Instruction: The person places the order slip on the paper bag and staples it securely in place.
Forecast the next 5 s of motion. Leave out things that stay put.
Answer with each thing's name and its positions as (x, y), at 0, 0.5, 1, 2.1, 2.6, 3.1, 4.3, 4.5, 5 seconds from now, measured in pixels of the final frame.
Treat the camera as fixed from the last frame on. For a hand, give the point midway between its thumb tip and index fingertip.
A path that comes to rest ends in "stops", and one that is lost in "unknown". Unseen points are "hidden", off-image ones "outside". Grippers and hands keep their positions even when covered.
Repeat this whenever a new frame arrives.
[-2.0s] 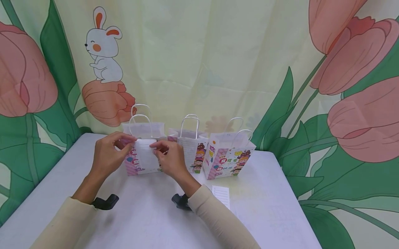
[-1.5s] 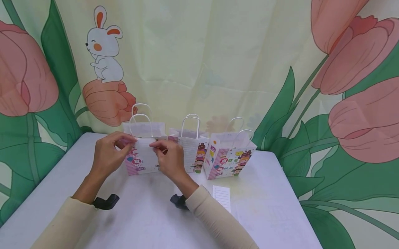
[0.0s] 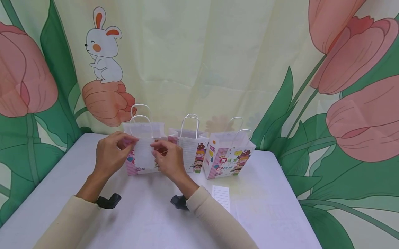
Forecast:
black stapler: (183, 205) (183, 205) (183, 205) (183, 205) (183, 205) (188, 202) (184, 194) (182, 191) (177, 185)
right hand: (153, 148) (163, 157) (170, 168) (184, 188) (185, 197) (184, 204) (181, 197) (179, 193) (174, 188)

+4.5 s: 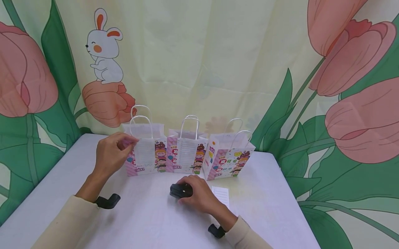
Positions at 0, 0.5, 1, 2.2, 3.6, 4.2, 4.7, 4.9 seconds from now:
black stapler: (182, 191) (178, 185) (175, 180) (160, 163) (151, 142) (148, 137) (145, 134) (144, 134)
right hand: (178, 194) (174, 188) (170, 181) (156, 166) (149, 142) (147, 137) (144, 134) (143, 134)

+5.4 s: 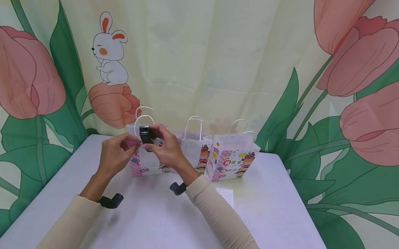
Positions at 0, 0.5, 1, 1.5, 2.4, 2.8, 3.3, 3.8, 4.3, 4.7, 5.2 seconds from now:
black stapler: (147, 137) (148, 137) (147, 135) (149, 134) (147, 136) (147, 135) (149, 134) (145, 135) (146, 135) (148, 134) (153, 127)
right hand: (146, 137) (147, 137) (146, 134) (147, 133) (145, 135) (145, 133) (147, 132) (144, 135) (144, 135) (145, 132) (153, 123)

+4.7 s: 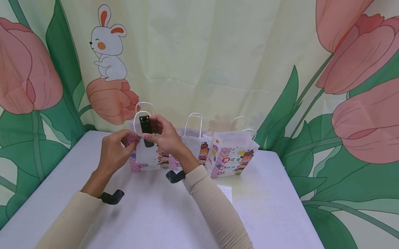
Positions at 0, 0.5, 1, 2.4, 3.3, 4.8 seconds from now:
black stapler: (147, 131) (152, 124) (156, 125) (168, 165) (175, 197) (178, 207)
right hand: (145, 129) (152, 120) (155, 122) (164, 167) (172, 201) (174, 212)

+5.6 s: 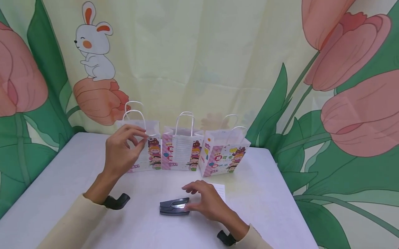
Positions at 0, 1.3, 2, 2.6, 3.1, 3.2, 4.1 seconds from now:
black stapler: (175, 207) (175, 207) (174, 207) (187, 204) (210, 196) (214, 195) (244, 189)
left hand: (147, 136) (201, 147) (214, 148) (217, 148) (219, 149) stops
right hand: (184, 199) (195, 205) (180, 209) (194, 206) (216, 199) (220, 197) (250, 191)

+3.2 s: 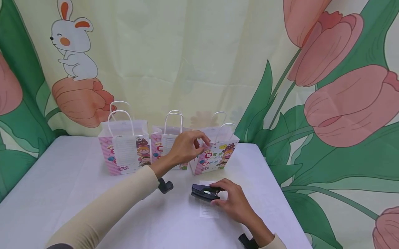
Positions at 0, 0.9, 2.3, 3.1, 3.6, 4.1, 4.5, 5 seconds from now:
black stapler: (206, 193) (234, 185) (237, 185) stops
white order slip: (209, 204) (209, 204) (209, 204) (209, 204) (209, 204) (209, 200) (210, 196) (213, 188)
right hand: (212, 194) (241, 187) (234, 185) (212, 190) (211, 194) (212, 192) (214, 188) (219, 179)

